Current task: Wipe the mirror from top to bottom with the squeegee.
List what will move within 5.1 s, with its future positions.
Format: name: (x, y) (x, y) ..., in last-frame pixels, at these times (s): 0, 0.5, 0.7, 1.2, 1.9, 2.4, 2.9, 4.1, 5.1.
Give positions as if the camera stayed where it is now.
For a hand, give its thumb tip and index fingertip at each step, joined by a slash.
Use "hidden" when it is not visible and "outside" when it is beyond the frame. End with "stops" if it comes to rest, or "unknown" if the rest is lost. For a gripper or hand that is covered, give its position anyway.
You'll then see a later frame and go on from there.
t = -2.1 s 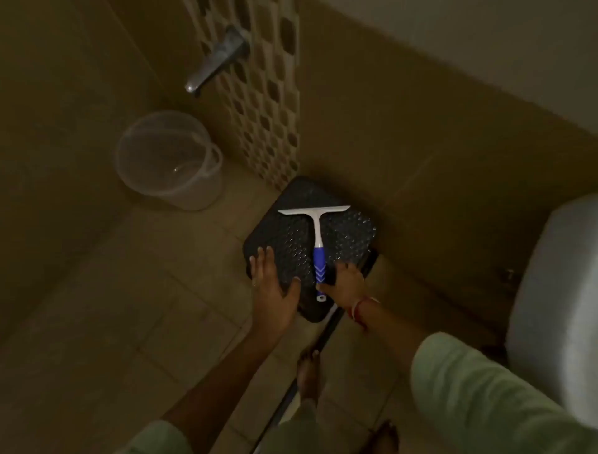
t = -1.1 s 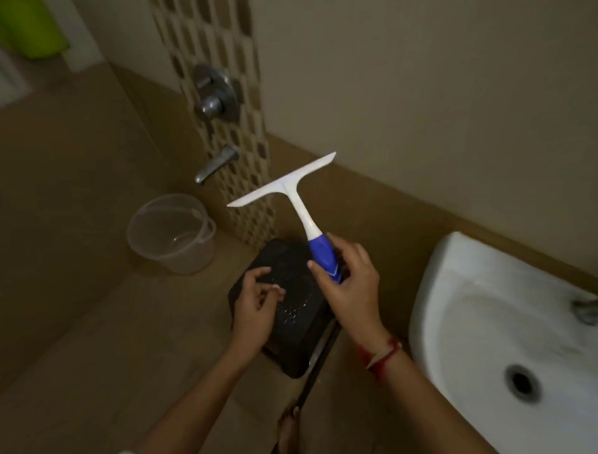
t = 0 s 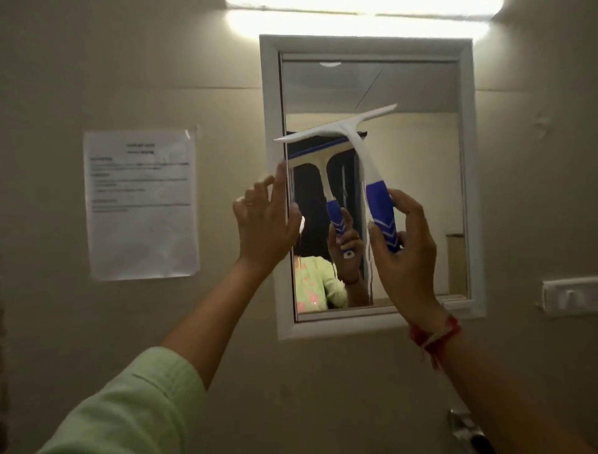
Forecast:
white squeegee with blue handle: (370, 169) (358, 160) (365, 171) (354, 115) (352, 118) (357, 127) (359, 132) (357, 181) (358, 240)
left hand: (291, 202)/(277, 165) (294, 211)/(281, 179) (294, 251)/(279, 219) (291, 254)/(273, 219) (281, 248)/(276, 220) (285, 250)/(279, 222) (285, 251)/(279, 222) (282, 252)/(274, 226) (280, 253)/(272, 226)
right hand: (370, 225)/(393, 191) (358, 210)/(379, 185) (356, 226)/(381, 199) (349, 167)/(370, 138) (346, 168)/(364, 135) (351, 176)/(370, 141) (354, 182)/(371, 148) (350, 231)/(368, 201) (347, 290)/(364, 260)

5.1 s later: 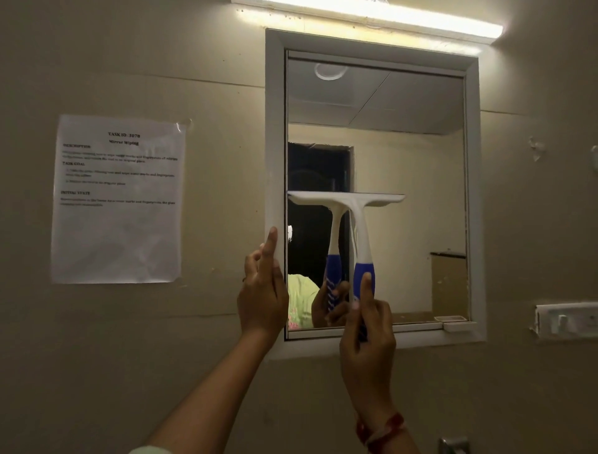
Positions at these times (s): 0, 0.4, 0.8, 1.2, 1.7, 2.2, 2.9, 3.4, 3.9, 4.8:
white squeegee with blue handle: (363, 250) (361, 235) (361, 200) (360, 227) (359, 268) (360, 274) (360, 246) (363, 257) (366, 264) (372, 306)
right hand: (347, 305)/(368, 272) (350, 292)/(369, 259) (355, 255)/(374, 223) (348, 282)/(369, 249) (346, 326)/(366, 293) (348, 334)/(367, 299) (350, 302)/(370, 270) (355, 313)/(372, 282) (357, 320)/(365, 291) (368, 367)/(374, 335)

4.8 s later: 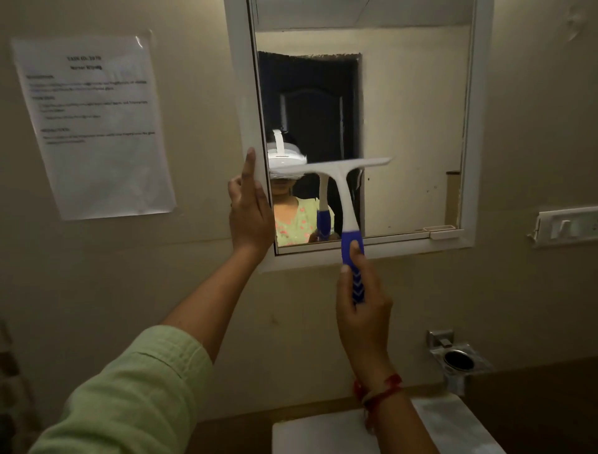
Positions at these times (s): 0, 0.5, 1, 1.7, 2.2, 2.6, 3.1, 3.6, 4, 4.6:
white squeegee with blue handle: (349, 217) (346, 243) (343, 248) (349, 225) (348, 244) (346, 287) (348, 295) (356, 286) (348, 307) (355, 287)
right hand: (343, 270)/(350, 243) (335, 293)/(344, 267) (333, 296)/(342, 271) (348, 279)/(356, 249) (343, 293)/(351, 266) (338, 337)/(348, 310) (340, 344)/(351, 317) (346, 336)/(355, 309) (339, 359)/(348, 329) (349, 337)/(358, 308)

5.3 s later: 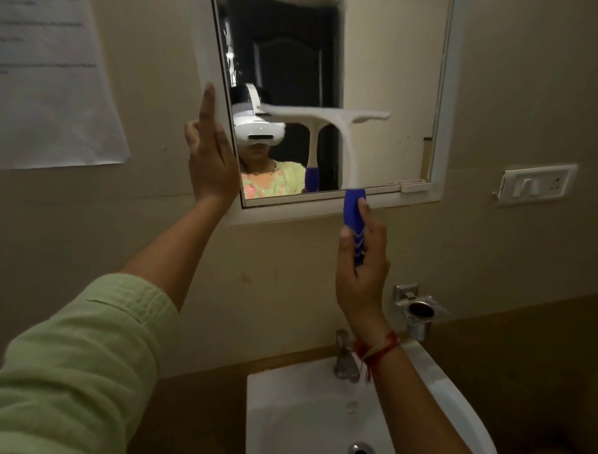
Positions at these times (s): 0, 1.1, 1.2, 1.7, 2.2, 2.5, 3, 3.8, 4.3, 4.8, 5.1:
white squeegee with blue handle: (353, 174) outside outside outside outside outside outside outside (384, 4) (374, 46) (374, 94)
right hand: (346, 229)/(358, 201) outside outside outside (381, 8)/outside (379, 17)/outside (374, 45)/(391, 7) (374, 56)/(392, 21) (372, 77)/(388, 43) (362, 113)/(376, 83) (361, 158)/(373, 129)

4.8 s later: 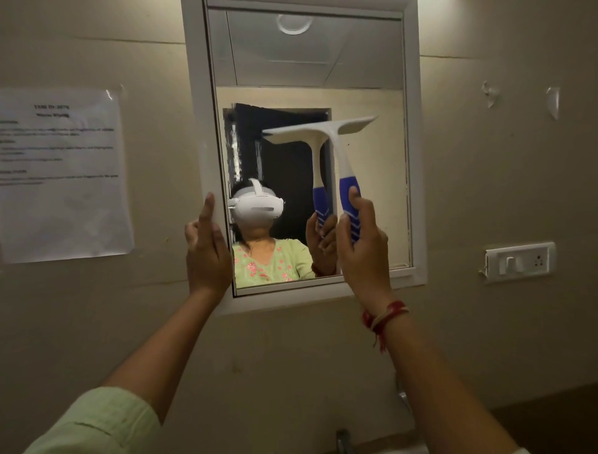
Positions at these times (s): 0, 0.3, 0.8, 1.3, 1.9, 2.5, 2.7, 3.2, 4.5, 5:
white squeegee with blue handle: (344, 166) (348, 200) (352, 206) (355, 216) (357, 247) (355, 250) (353, 223) (354, 253) (356, 310) (360, 318)
right hand: (339, 215)/(349, 191) (342, 252)/(350, 228) (344, 259)/(355, 232) (347, 268)/(355, 243) (349, 304)/(356, 275) (348, 305)/(353, 277) (349, 277)/(355, 251) (347, 308)/(354, 279) (347, 369)/(355, 336) (352, 378)/(361, 344)

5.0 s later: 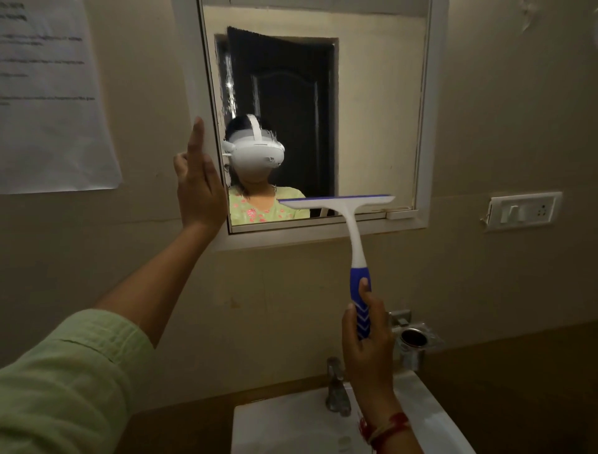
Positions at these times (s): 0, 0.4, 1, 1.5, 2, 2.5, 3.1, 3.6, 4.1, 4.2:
white squeegee with blue handle: (358, 255) (358, 250) (361, 260) (364, 260) (411, 85) outside outside outside outside outside
right hand: (346, 310)/(357, 279) (349, 304)/(358, 275) (351, 318)/(361, 287) (360, 313)/(369, 284) (402, 151)/(423, 123) (421, 15)/outside outside (398, 14)/outside (397, 63)/(413, 30) (398, 46)/(414, 13)

